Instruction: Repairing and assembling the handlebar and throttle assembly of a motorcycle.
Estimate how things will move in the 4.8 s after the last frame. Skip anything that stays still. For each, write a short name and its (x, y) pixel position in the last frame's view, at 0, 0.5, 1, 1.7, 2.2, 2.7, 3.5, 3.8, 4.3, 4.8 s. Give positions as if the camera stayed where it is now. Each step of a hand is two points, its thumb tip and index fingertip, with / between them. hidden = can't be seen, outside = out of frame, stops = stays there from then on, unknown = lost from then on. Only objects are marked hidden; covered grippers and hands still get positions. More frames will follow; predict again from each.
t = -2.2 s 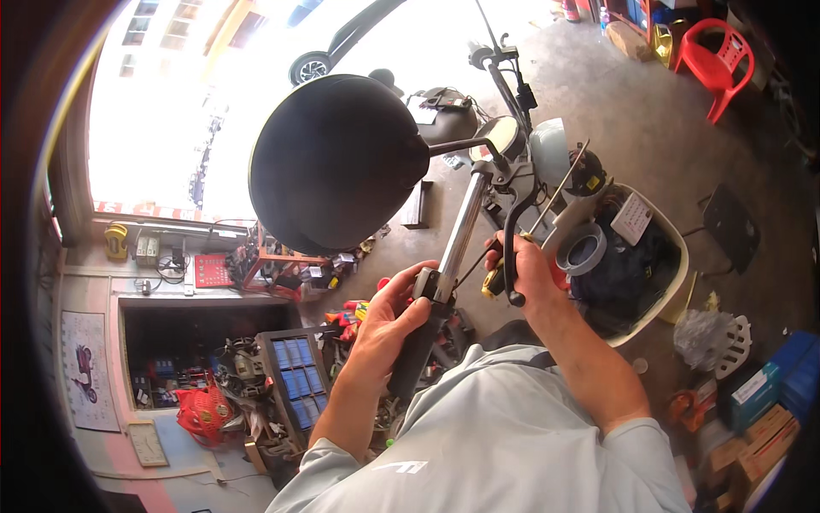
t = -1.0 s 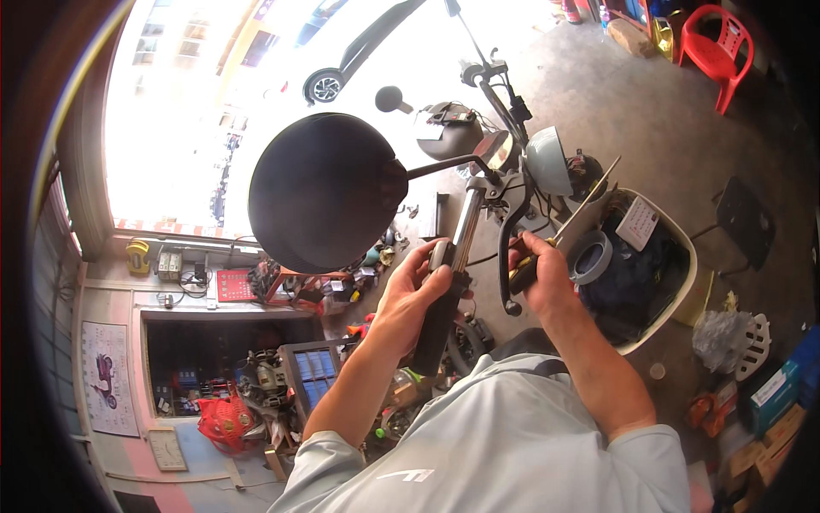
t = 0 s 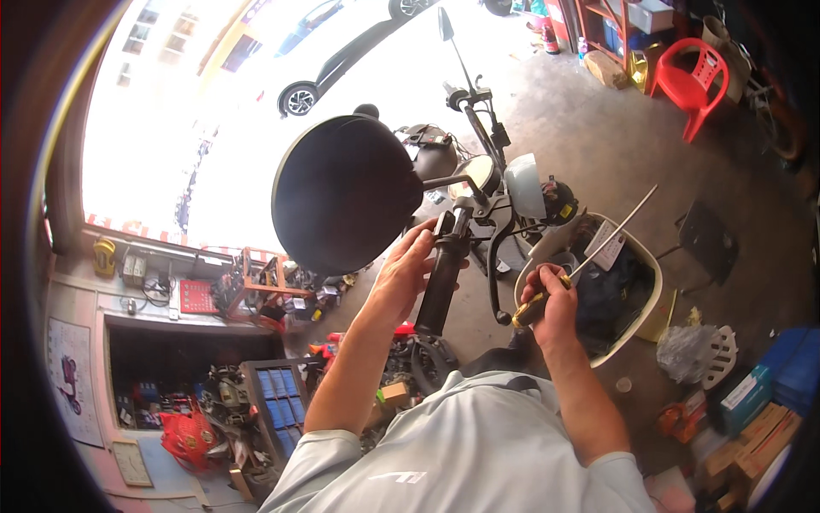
long screwdriver with yellow and black handle: (577, 272) (560, 314) (574, 378) (579, 399) (582, 413) (573, 375) (549, 293) (542, 294) (569, 298) (573, 295)
small black switch housing: hidden (492, 235) (492, 235) (497, 234) (470, 253) (491, 334) (498, 310) (509, 313) stops
left hand: (428, 233)/(444, 222) (435, 276)/(446, 273) (483, 280)/(484, 280) (505, 248)/(499, 236) (490, 274)/(482, 257) (513, 358)/(517, 323) (515, 320)/(499, 289) (505, 306)/(506, 289) (500, 323)/(506, 307) (503, 318)/(501, 300)
right hand: (545, 268)/(542, 269) (559, 287)/(556, 286) (568, 366)/(569, 369) (548, 434)/(544, 435) (560, 423)/(559, 424) (564, 358)/(560, 355) (520, 306)/(514, 298) (516, 316)/(517, 300) (519, 326)/(529, 310) (525, 317)/(533, 299)

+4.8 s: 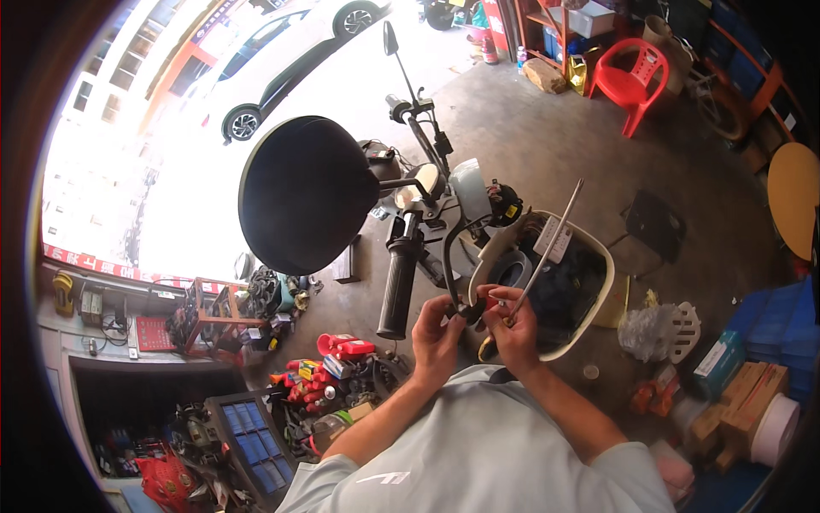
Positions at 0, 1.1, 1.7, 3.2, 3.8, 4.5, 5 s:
long screwdriver with yellow and black handle: (528, 287) (481, 302) (485, 243) (474, 246) (473, 239) (468, 234) (468, 226)
small black switch housing: (471, 310) (445, 291) (442, 244) (435, 239) (433, 237) (431, 247) (438, 243)
left hand: (462, 318)/(458, 300) (435, 289)/(430, 271) (403, 270)/(403, 252) (403, 279)/(396, 246) (409, 278)/(395, 245) (414, 276)/(396, 240) (422, 278)/(395, 236)
right hand: (483, 314)/(489, 296) (462, 309)/(458, 278) (450, 268)/(460, 237) (440, 260)/(451, 240) (439, 257)/(447, 242) (441, 247)/(441, 237) (446, 248)/(446, 233)

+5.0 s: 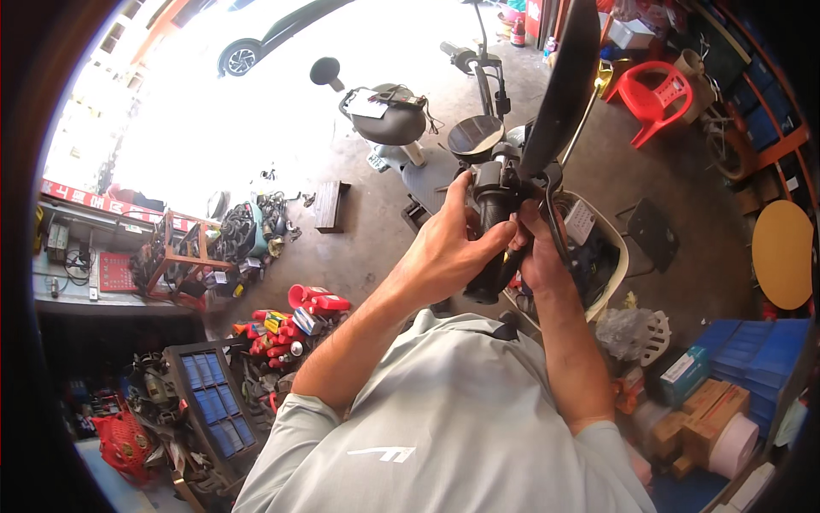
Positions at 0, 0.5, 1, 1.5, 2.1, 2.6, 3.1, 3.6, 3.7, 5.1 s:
long screwdriver with yellow and black handle: (548, 186) (520, 246) (511, 248) (539, 189) (524, 191) (516, 185) (483, 185) (461, 194) stops
black throttle grip: (492, 244) (493, 243) (489, 242) (469, 244) (451, 242) (443, 235) (406, 229) (380, 226) (379, 224) (385, 201)
small black switch housing: (525, 195) (524, 192) (518, 197) (499, 194) (477, 191) (469, 192) (422, 223) (399, 221) (396, 221) hidden
left hand: (504, 228)/(463, 179) (505, 228)/(464, 179) (509, 227)/(461, 176) (489, 236)/(454, 181) (477, 228)/(442, 166) (474, 220)/(445, 171) (427, 246)/(409, 193) (398, 233)/(381, 195) (397, 232)/(384, 194) (403, 218)/(392, 176)
right hand: (523, 203)/(519, 188) (523, 200)/(521, 181) (528, 198)/(516, 185) (512, 201)/(508, 195) (488, 207)/(497, 198) (477, 213)/(484, 200) (426, 237)/(436, 216) (403, 234)/(409, 216) (400, 236)/(405, 219) (417, 208)/(419, 200)

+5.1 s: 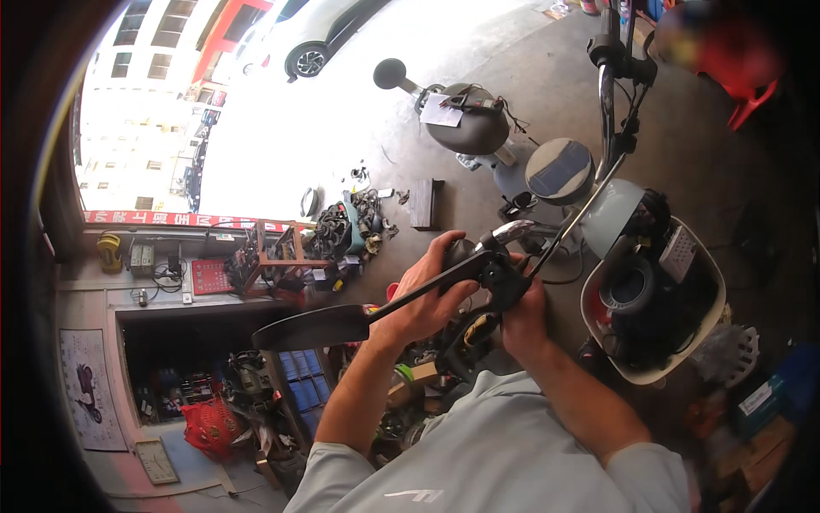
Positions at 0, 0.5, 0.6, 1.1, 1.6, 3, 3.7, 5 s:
long screwdriver with yellow and black handle: (542, 259) (663, 349) (675, 373) (646, 392) (595, 395) (591, 394) (592, 393) (594, 384)
black throttle grip: (456, 263) (463, 264) (468, 261) (476, 261) stops
left hand: (474, 286)/(461, 235) (476, 277)/(464, 231) (481, 276)/(467, 230) stops
right hand: (490, 274)/(495, 257) (639, 353)/(662, 309) (629, 394)/(636, 355) (640, 472)/(663, 444) (618, 480)/(629, 459) (643, 494)/(655, 465) (646, 491)/(664, 461) (641, 478)/(663, 452)

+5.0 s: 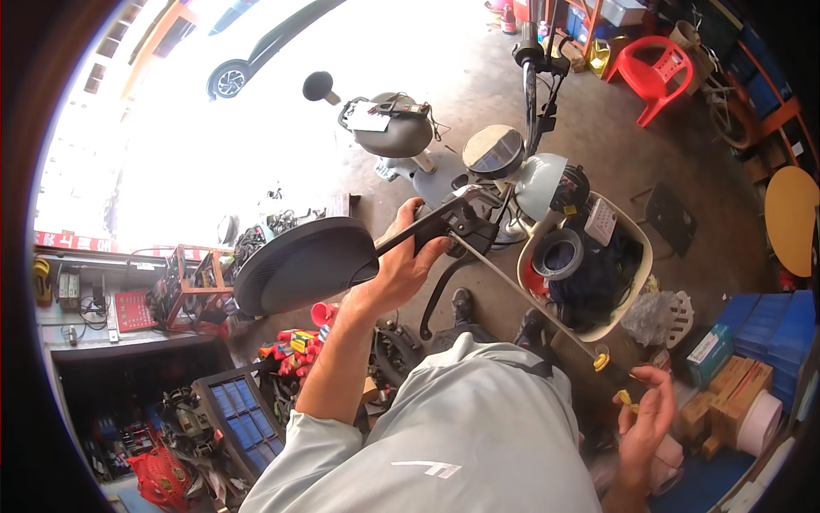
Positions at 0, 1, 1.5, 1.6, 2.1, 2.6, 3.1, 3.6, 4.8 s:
right hand: (638, 390)/(645, 367) (644, 386)/(643, 362) (629, 393)/(638, 367) (657, 388)/(651, 363) (667, 383)/(652, 362) (646, 384)/(641, 363) stops

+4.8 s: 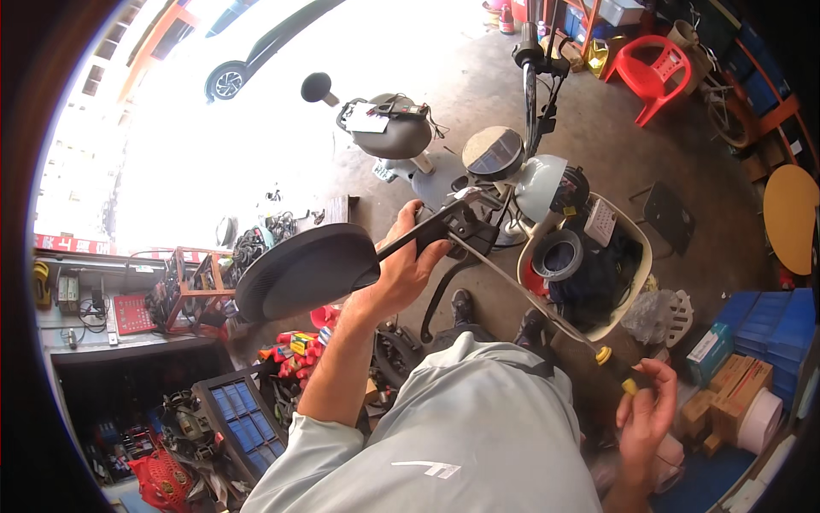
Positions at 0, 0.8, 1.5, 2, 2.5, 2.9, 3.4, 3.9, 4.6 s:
long screwdriver with yellow and black handle: (560, 321) (556, 323) (558, 319) (559, 320) (592, 325) (551, 324) (549, 323) (550, 324) (542, 323)
right hand: (648, 386)/(645, 365) (653, 381)/(634, 370) (650, 375)/(637, 366) (641, 385)/(639, 362) (658, 385)/(655, 370) (607, 378)/(607, 364) (607, 377)/(607, 363) (608, 377)/(607, 364) (616, 372)/(603, 362)

